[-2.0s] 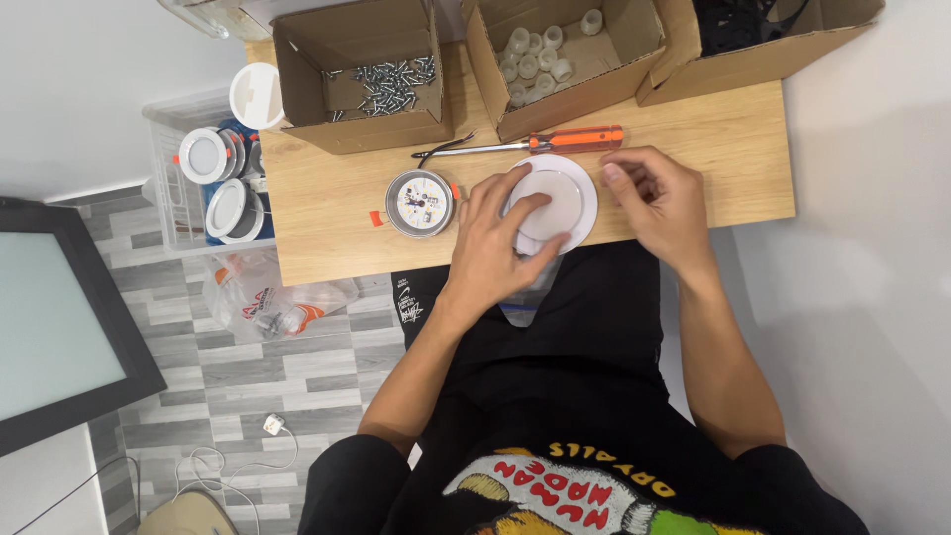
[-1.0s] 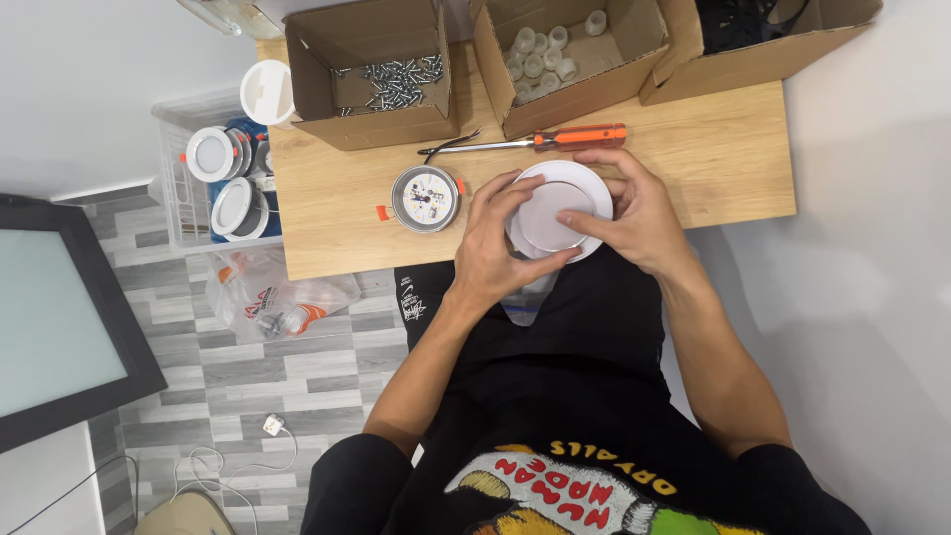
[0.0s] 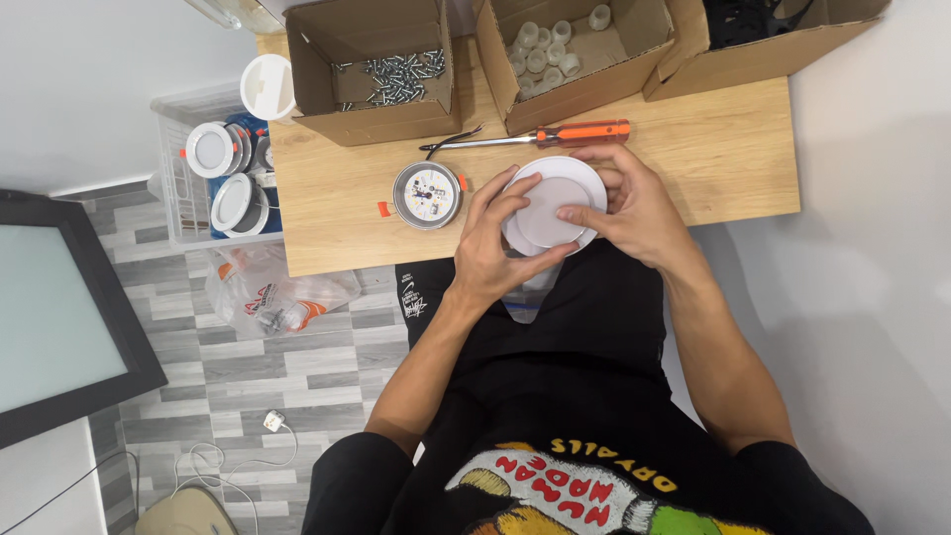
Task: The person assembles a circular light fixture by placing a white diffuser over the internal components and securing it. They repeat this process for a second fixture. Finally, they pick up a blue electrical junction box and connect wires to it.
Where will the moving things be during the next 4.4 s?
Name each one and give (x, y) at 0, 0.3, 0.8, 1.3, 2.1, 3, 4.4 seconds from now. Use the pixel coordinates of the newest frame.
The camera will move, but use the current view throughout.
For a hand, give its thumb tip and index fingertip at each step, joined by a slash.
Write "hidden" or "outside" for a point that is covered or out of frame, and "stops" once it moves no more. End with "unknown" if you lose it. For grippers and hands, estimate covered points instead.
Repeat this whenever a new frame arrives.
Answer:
white circular light trim ring: (554, 207) (554, 202) (553, 198) (552, 196) (558, 201) (556, 204) (566, 240)
frosted white diffuser disc: (554, 211) (553, 206) (555, 202) (553, 202) (557, 204) (553, 204) (566, 243)
left hand: (574, 241)/(529, 203) (574, 238)/(522, 191) (556, 224)/(522, 160) (550, 219)/(517, 157) (571, 240)/(526, 171) (571, 239)/(528, 176) (535, 228)/(536, 215)
right hand: (559, 217)/(571, 151) (563, 214)/(576, 156) (562, 209)/(578, 155) (572, 189)/(579, 157) (594, 179)/(593, 169) (578, 209)/(578, 205) (590, 209)/(578, 216)

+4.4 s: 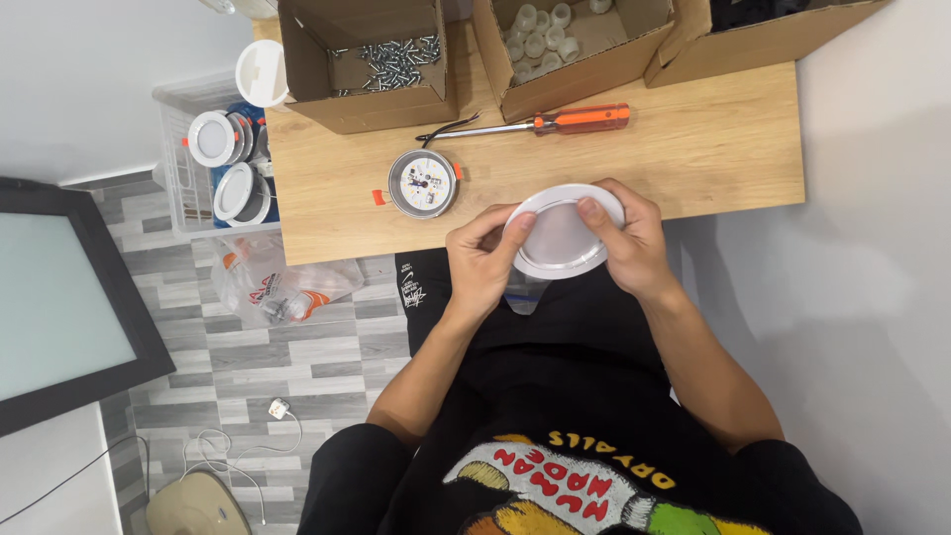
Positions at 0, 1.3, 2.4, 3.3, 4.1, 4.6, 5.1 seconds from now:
white circular light trim ring: (563, 230) (543, 188) stops
frosted white diffuser disc: (563, 233) (542, 188) (542, 186) hidden hidden hidden hidden
grey LED housing with orange clips: (422, 184) (422, 184) (474, 218) (545, 199) (550, 186) stops
left hand: (531, 217)/(532, 204) (522, 243)/(516, 235) (500, 256)/(480, 192) (531, 210)/(533, 204) (537, 213)/(528, 152) (537, 216)/(530, 161) (537, 216)/(528, 161)
right hand: (588, 199)/(576, 206) (567, 234)/(566, 200) (549, 228)/(556, 167) (565, 211)/(567, 152) (573, 192)/(568, 146) (574, 197)/(568, 155) (568, 198)/(563, 158)

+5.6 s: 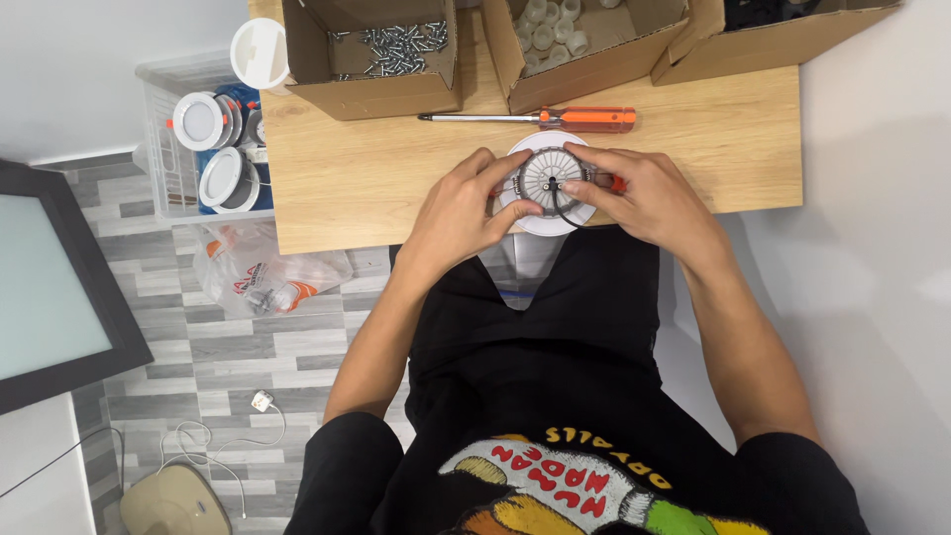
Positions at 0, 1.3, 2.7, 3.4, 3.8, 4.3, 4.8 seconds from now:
white circular light trim ring: (550, 183) (568, 185) (595, 257) (595, 265) (593, 268) (602, 259) (606, 262)
grey LED housing with orange clips: (551, 181) (557, 191) (565, 260) (567, 267) (565, 270) (575, 261) (579, 268)
left hand: (540, 210)/(530, 154) (548, 233)/(572, 158) (577, 307)/(582, 214) (577, 315)/(570, 220) (578, 319)/(569, 219) (587, 311)/(575, 217) (589, 308)/(580, 225)
right hand: (569, 195)/(567, 153) (576, 194)/(605, 145) (572, 329)/(583, 178) (570, 345)/(580, 180) (581, 345)/(574, 180) (591, 325)/(596, 181) (602, 312)/(587, 179)

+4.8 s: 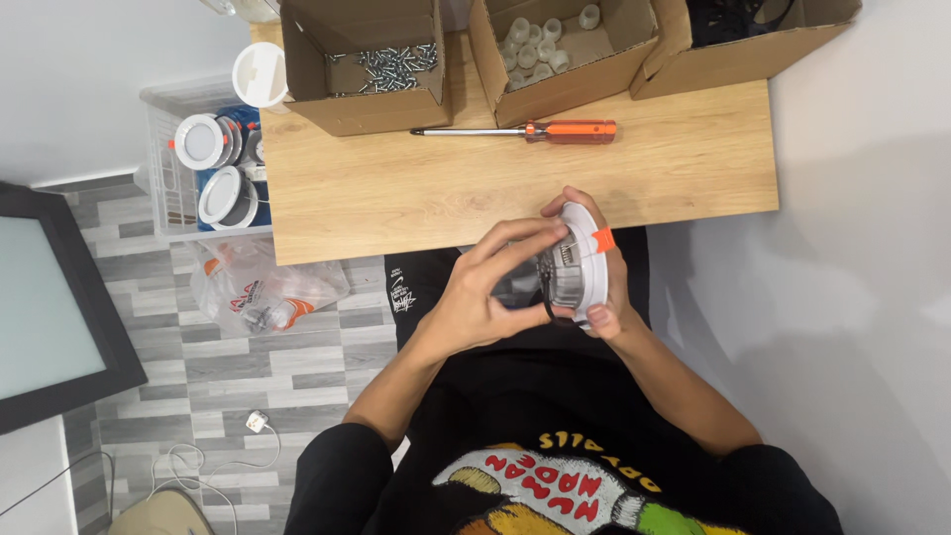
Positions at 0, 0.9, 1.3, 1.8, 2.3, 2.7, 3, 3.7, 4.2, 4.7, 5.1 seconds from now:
white circular light trim ring: (588, 265) (478, 231) (335, 219) (293, 213) (191, 191) (172, 166) (208, 198) (191, 190) (200, 187) stops
frosted white diffuser disc: hidden (478, 231) (336, 221) (292, 215) (191, 191) (173, 167) (207, 196) (191, 190) (200, 187) stops
grey LED housing with orange clips: (563, 270) hidden hidden hidden hidden hidden (224, 196) hidden hidden hidden hidden
left hand: (573, 308)/(562, 228) (431, 254)/(459, 204) (263, 238)/(313, 193) (220, 236)/(266, 189) (135, 233)/(165, 189) (162, 192)/(178, 188) (201, 197)/(220, 200) (205, 186)/(218, 201) (98, 82)/(46, 58) outside outside
right hand: (587, 313)/(569, 187) (582, 238)/(568, 142) (565, 204)/(556, 160) (547, 196)/(548, 179) (542, 196)/(547, 186) (543, 196)/(551, 188) (543, 196)/(551, 189) (541, 195)/(548, 188) stops

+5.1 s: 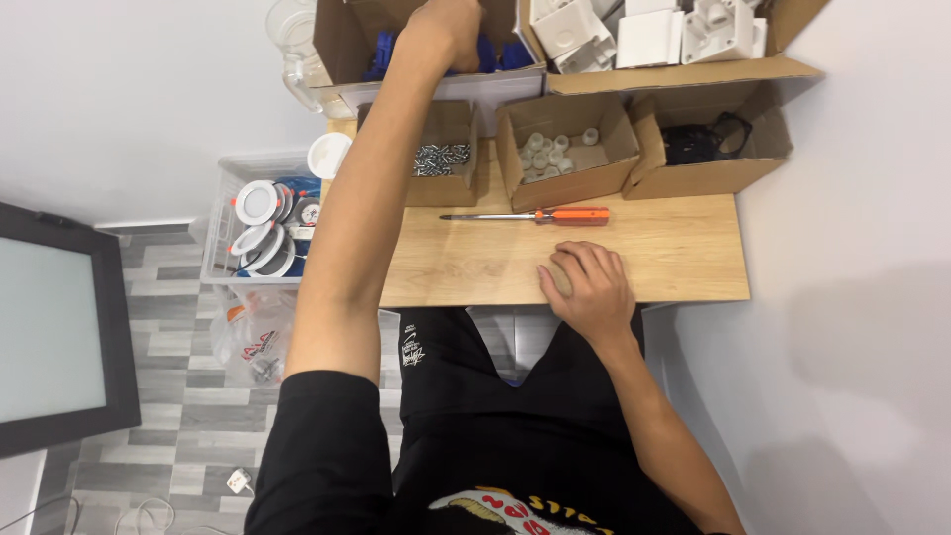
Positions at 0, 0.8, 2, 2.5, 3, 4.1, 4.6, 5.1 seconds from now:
blue socket with black terminal back: hidden (473, 175) (498, 256) (520, 255) (530, 264) (526, 256) stops
black rubber gasket: hidden hidden hidden hidden hidden (529, 291) (568, 281) (538, 260)
left hand: (465, 67)/(472, 40) (474, 194)/(467, 168) (506, 273)/(510, 271) (522, 281)/(501, 253) (535, 294)/(515, 256) (510, 290)/(517, 266) (526, 293)/(519, 232) (525, 277)/(529, 260)
right hand: (543, 264)/(553, 260) (543, 266)/(555, 260) (679, 141)/(718, 127) (700, 159)/(715, 152) (719, 120)/(745, 132) (540, 315)/(550, 292) (583, 286)/(586, 283) (549, 271)/(548, 272)

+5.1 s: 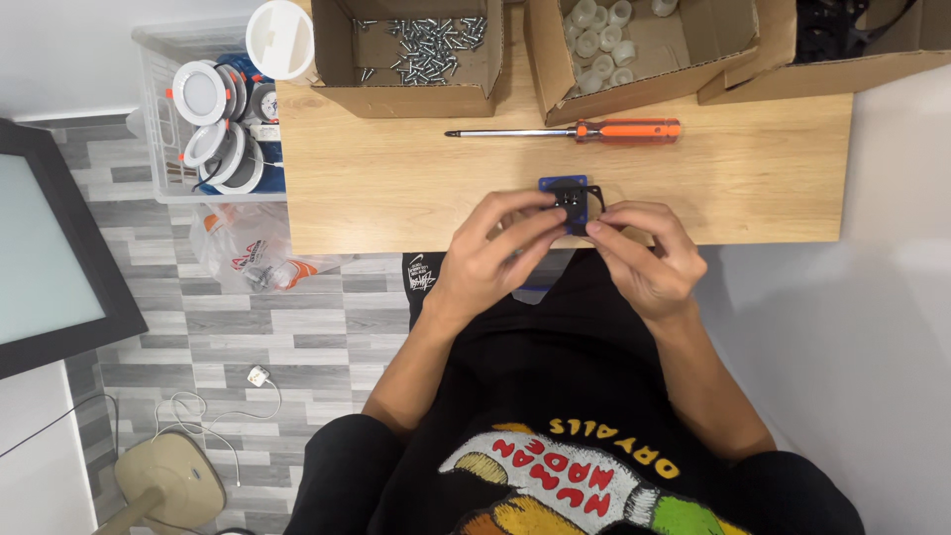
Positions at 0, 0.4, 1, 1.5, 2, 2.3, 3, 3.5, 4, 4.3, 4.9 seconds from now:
black rubber gasket: (578, 207) (571, 200) (565, 196) (565, 196) (563, 197) (563, 200) (560, 205) (558, 206) (559, 207) (563, 196) (570, 194)
left hand: (559, 230)/(567, 211) (550, 209)/(562, 207) (546, 204)/(556, 203) (546, 208)/(555, 204) (547, 214)/(553, 210) (541, 217)/(549, 217) (555, 241)/(540, 225) (557, 243)/(536, 210) (550, 242)/(540, 199) (557, 229)/(557, 172) (556, 191)/(566, 154)
right hand: (590, 218)/(590, 223) (600, 203)/(590, 206) (592, 198)/(583, 200) (590, 201)/(583, 203) (579, 207)/(577, 209) (580, 212)/(577, 216) (579, 221)/(576, 220) (578, 225)/(577, 228) (598, 192)/(580, 181) (587, 179)/(580, 169) (592, 173)/(588, 156)

